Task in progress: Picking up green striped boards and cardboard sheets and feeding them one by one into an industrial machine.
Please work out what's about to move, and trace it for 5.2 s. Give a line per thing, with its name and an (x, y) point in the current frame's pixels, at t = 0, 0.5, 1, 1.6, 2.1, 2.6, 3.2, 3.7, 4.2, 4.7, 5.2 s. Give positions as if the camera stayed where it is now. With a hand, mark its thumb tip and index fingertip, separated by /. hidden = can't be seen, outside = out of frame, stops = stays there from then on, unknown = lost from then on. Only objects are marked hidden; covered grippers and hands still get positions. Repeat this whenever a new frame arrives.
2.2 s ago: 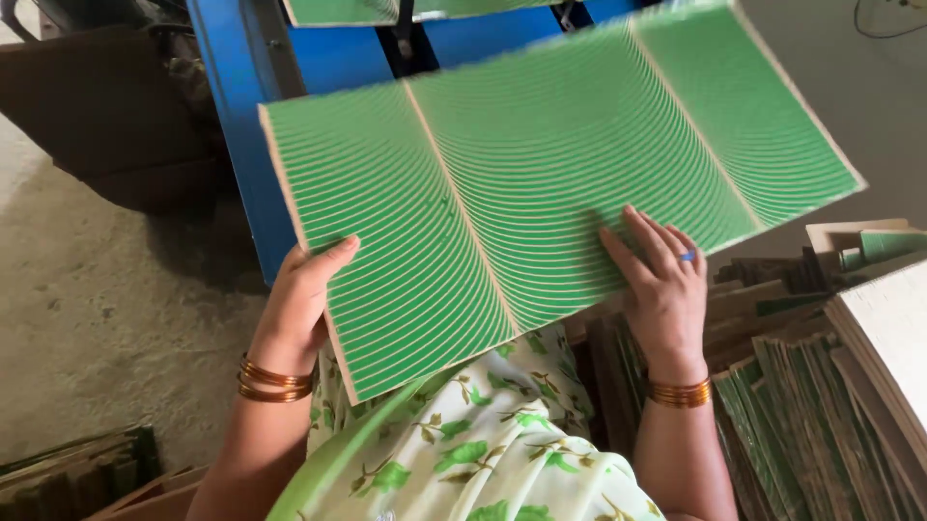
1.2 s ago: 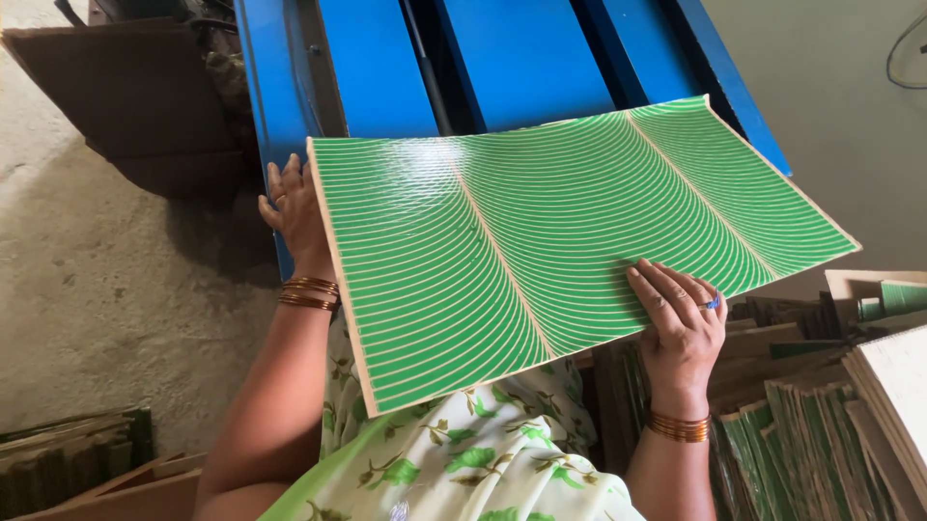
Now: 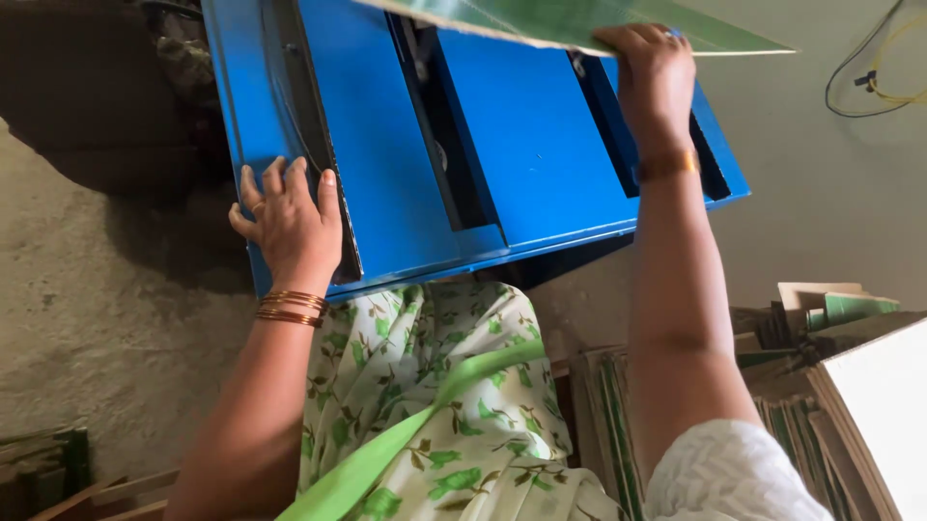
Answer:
green striped board: (565, 20) (489, 43) (547, 109) (547, 109) (547, 109) (547, 109) (547, 109) hidden hidden hidden hidden
green striped board: (886, 405) (886, 405) (886, 405) (872, 399) (861, 371) (843, 330) (719, 352) (612, 295) (625, 295) (584, 240) (552, 65)
left hand: (329, 176)/(300, 163) (334, 178)/(304, 166) (344, 173)/(285, 121) (400, 149)/(387, 118) (404, 150)/(390, 136) (546, 249)/(560, 180) (515, 329)/(526, 308) (341, 280)/(356, 257) (327, 181)/(315, 164) (327, 183)/(311, 170) (328, 195)/(305, 173)
right hand: (622, 42)/(602, 33) (544, 98)/(516, 76) (574, 237)/(578, 187) (820, 458)/(874, 485) (798, 433)/(852, 431) (896, 456)/(887, 398) (776, 393)/(855, 385) (664, 346)/(647, 305) (680, 324)/(657, 296) (668, 284)/(644, 251) (631, 82)/(611, 73)

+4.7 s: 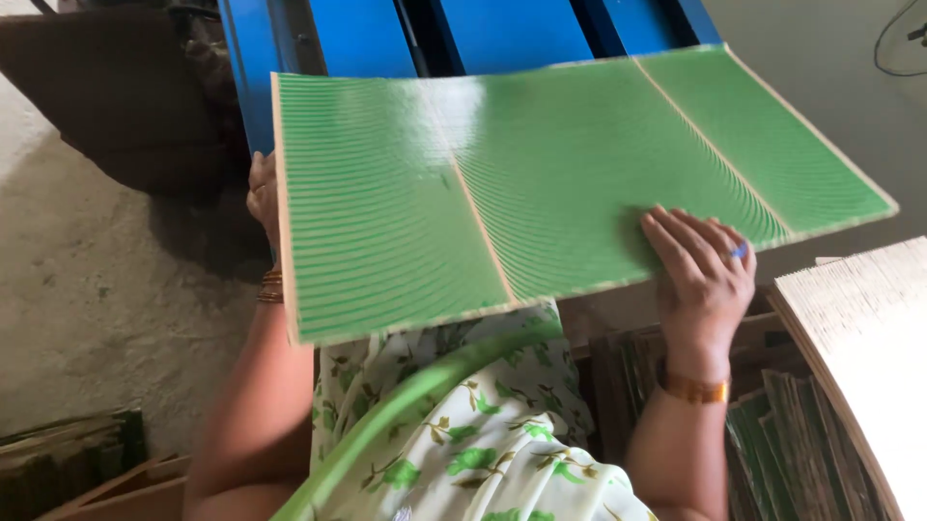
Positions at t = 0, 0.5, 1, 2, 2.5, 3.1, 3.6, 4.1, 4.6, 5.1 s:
green striped board: (558, 188) (538, 20) (491, 32) (552, 124) (552, 124) (552, 124) hidden hidden hidden hidden
green striped board: hidden hidden hidden hidden hidden (735, 476) (416, 245) (416, 273) (420, 284) (434, 294)
green striped board: hidden hidden hidden hidden hidden hidden hidden hidden (404, 183) (369, 275)
green striped board: (869, 362) (869, 362) (869, 362) (869, 362) (886, 366) (679, 399) (521, 267) (444, 203) (399, 165) (131, 297)
left hand: (329, 166)/(314, 154) (330, 177)/(306, 156) (334, 181)/(309, 158) (305, 170)/(291, 132) (427, 218)/(390, 156) (470, 375)/(472, 326) (178, 288)/(175, 271) (180, 306)/(137, 282) (168, 296)/(150, 318) (184, 292)/(184, 290)
right hand: (673, 252)/(646, 217) (632, 42)/(610, 35) (572, 77)/(546, 61) (712, 341)/(830, 275) (799, 421)/(825, 355) (771, 387)/(805, 342) (692, 175)/(727, 155) (635, 236)/(643, 232) (650, 245)/(652, 247) (632, 242)/(642, 225)

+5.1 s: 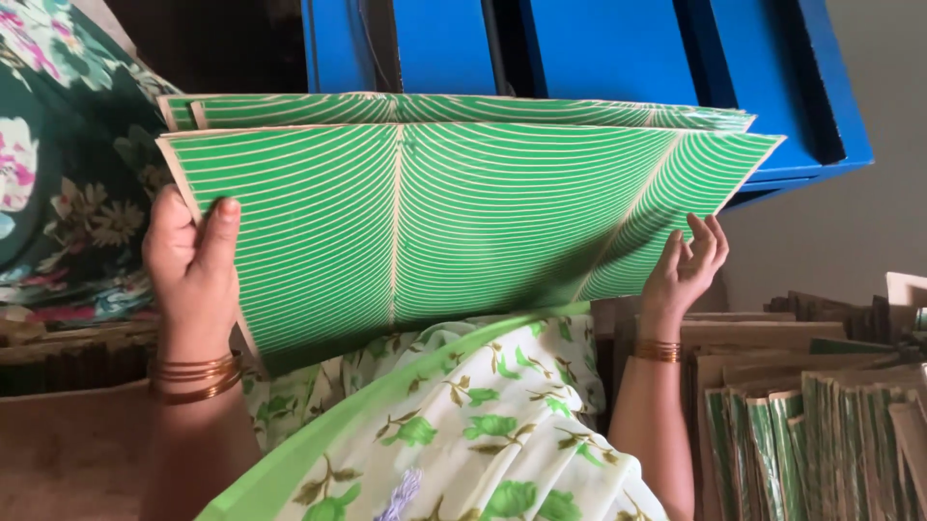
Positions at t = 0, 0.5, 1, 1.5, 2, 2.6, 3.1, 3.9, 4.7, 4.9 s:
green striped board: (471, 224) (505, 160) (648, 57) outside (527, 4) outside outside hidden hidden hidden
green striped board: (471, 113) (471, 113) (471, 113) (471, 113) (471, 113) (471, 113) (474, 219) (480, 222) (477, 232) (489, 167)
small orange curved piece: hidden hidden hidden hidden hidden (531, 195) (249, 168) (246, 176) (221, 178) (171, 148)
left hand: (226, 203)/(226, 201) (222, 106)/(227, 97) (405, 176)/(375, 91) (613, 508)/(636, 494) (617, 469)/(646, 459) (533, 230)/(536, 207) (257, 176)/(240, 173) (252, 187)/(240, 177) (227, 196)/(216, 173) (192, 167)/(174, 149)
right hand: (678, 231)/(692, 215) (545, 305)/(563, 250) (689, 131)/(671, 90) (614, 28)/outside (569, 69)/(559, 27) (621, 216)/(643, 177) (655, 252)/(691, 240) (682, 249)/(681, 248) (617, 266)/(658, 229) (535, 321)/(553, 257)

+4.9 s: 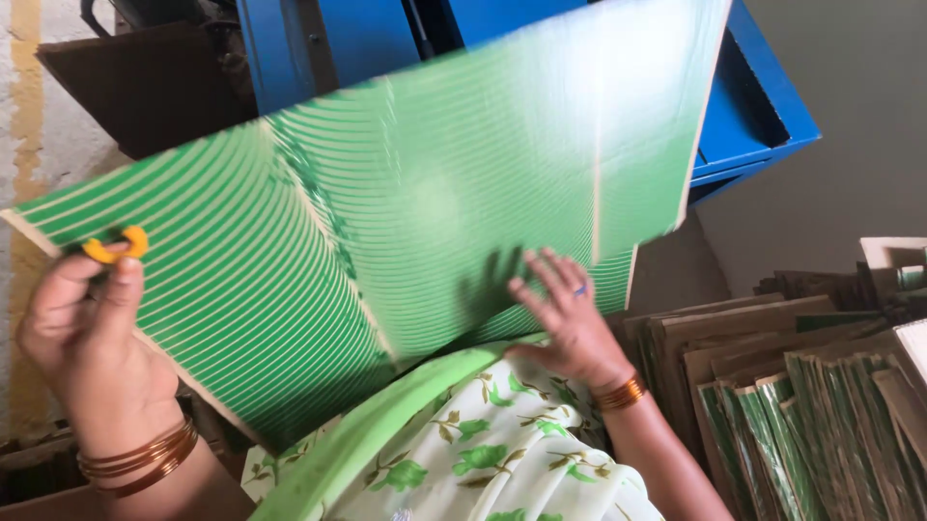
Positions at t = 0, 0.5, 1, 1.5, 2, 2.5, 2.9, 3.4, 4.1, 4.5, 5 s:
green striped board: (427, 210) (457, 201) (469, 22) (474, 30) (490, 49) (492, 51) (402, 42) stops
green striped board: (601, 287) (601, 287) (601, 287) (601, 287) (601, 287) (601, 287) (601, 287) (601, 287) (405, 245) (411, 251) (417, 259)
small orange curved piece: (116, 249) (171, 229) (166, 291) (206, 310) (244, 292) (241, 297) (297, 330) hidden hidden (199, 246) (226, 287)
left hand: (139, 262)/(119, 249) (170, 247)/(170, 228) (170, 306)/(174, 292) (207, 325)/(211, 309) (244, 307)/(243, 291) (244, 314)/(239, 299) (293, 341)/(290, 312) outside/(560, 519) outside (217, 277)/(181, 262) (225, 298)/(225, 283)
right hand: (511, 344)/(513, 280) (556, 278)/(546, 256) (611, 72)/(581, 43) (564, 83)/(528, 60) (543, 123)/(525, 81) (523, 127)/(534, 76) (552, 87)/(566, 37) (610, 245)/(637, 210) (596, 255)/(633, 230) (607, 258)/(642, 235) (609, 260)/(625, 248)

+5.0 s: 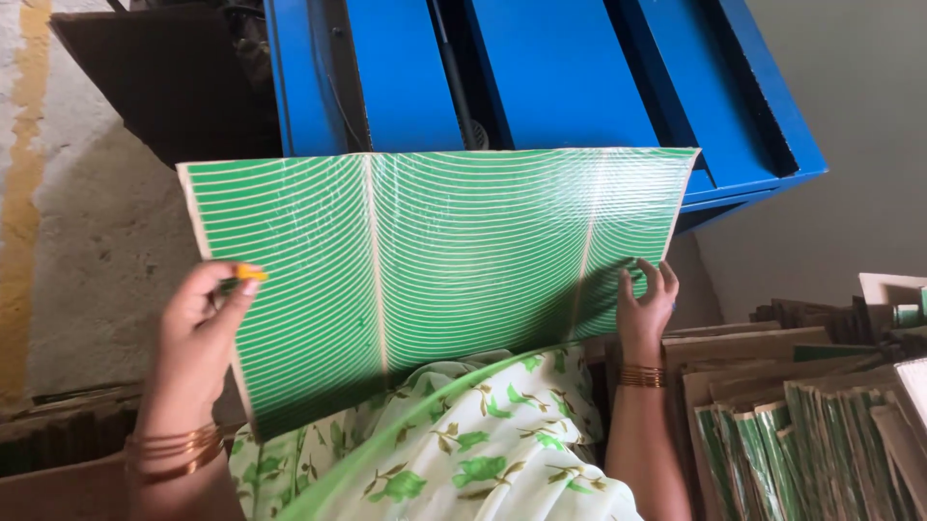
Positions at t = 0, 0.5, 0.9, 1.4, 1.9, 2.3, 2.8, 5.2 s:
green striped board: (449, 260) (448, 228) (505, 204) (560, 41) (547, 46) (526, 59) (526, 59) hidden
small orange curved piece: (249, 274) (227, 240) (244, 243) (230, 292) (265, 284) (376, 269) (387, 228) hidden
green striped board: outside outside outside outside outside hidden hidden (676, 150)
left hand: (248, 285)/(248, 270) (235, 256)/(228, 239) (240, 252)/(252, 243) (226, 305)/(232, 291) (266, 296)/(273, 279) (373, 276)/(378, 265) (387, 242)/(386, 232) outside/(584, 489)
right hand: (624, 274)/(641, 263) (513, 348)/(502, 298) (579, 269)/(581, 251) (608, 81)/(579, 63) (584, 127)/(554, 88) (673, 270)/(696, 216) (813, 328)/(861, 331) outside/(914, 318)

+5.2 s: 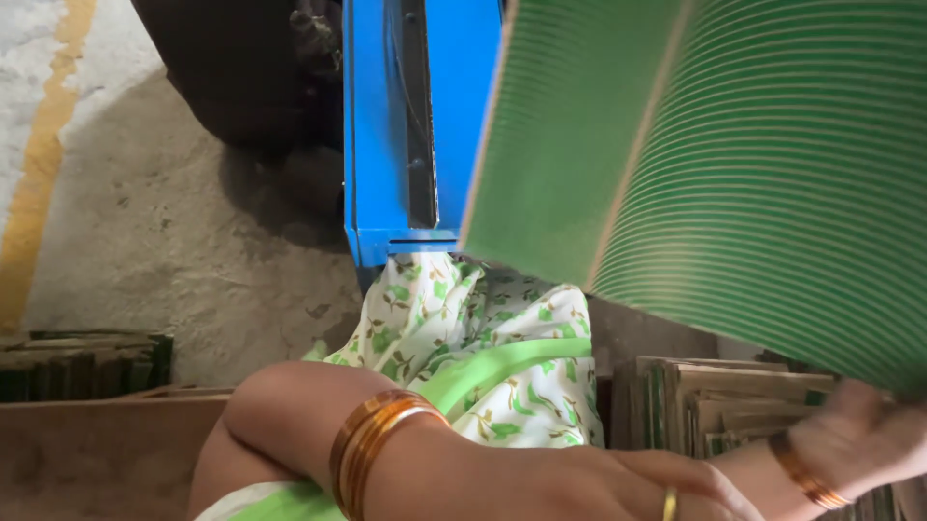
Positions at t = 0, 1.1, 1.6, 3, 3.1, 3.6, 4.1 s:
green striped board: (724, 159) (594, 155) (597, 44) (599, 58) stops
green striped board: hidden outside outside outside outside (779, 383) (614, 205)
left hand: outside/(619, 473) (374, 154)/(384, 117) (370, 138)/(351, 112) (347, 146)/(331, 121) (352, 155)/(342, 124) (480, 305)/(512, 261) (386, 268)/(392, 253)
right hand: outside (639, 235)/(629, 199) (616, 98)/(594, 73) (875, 446)/(901, 450) (861, 437)/(861, 426) (694, 446)/(662, 379) (614, 356)/(642, 284)

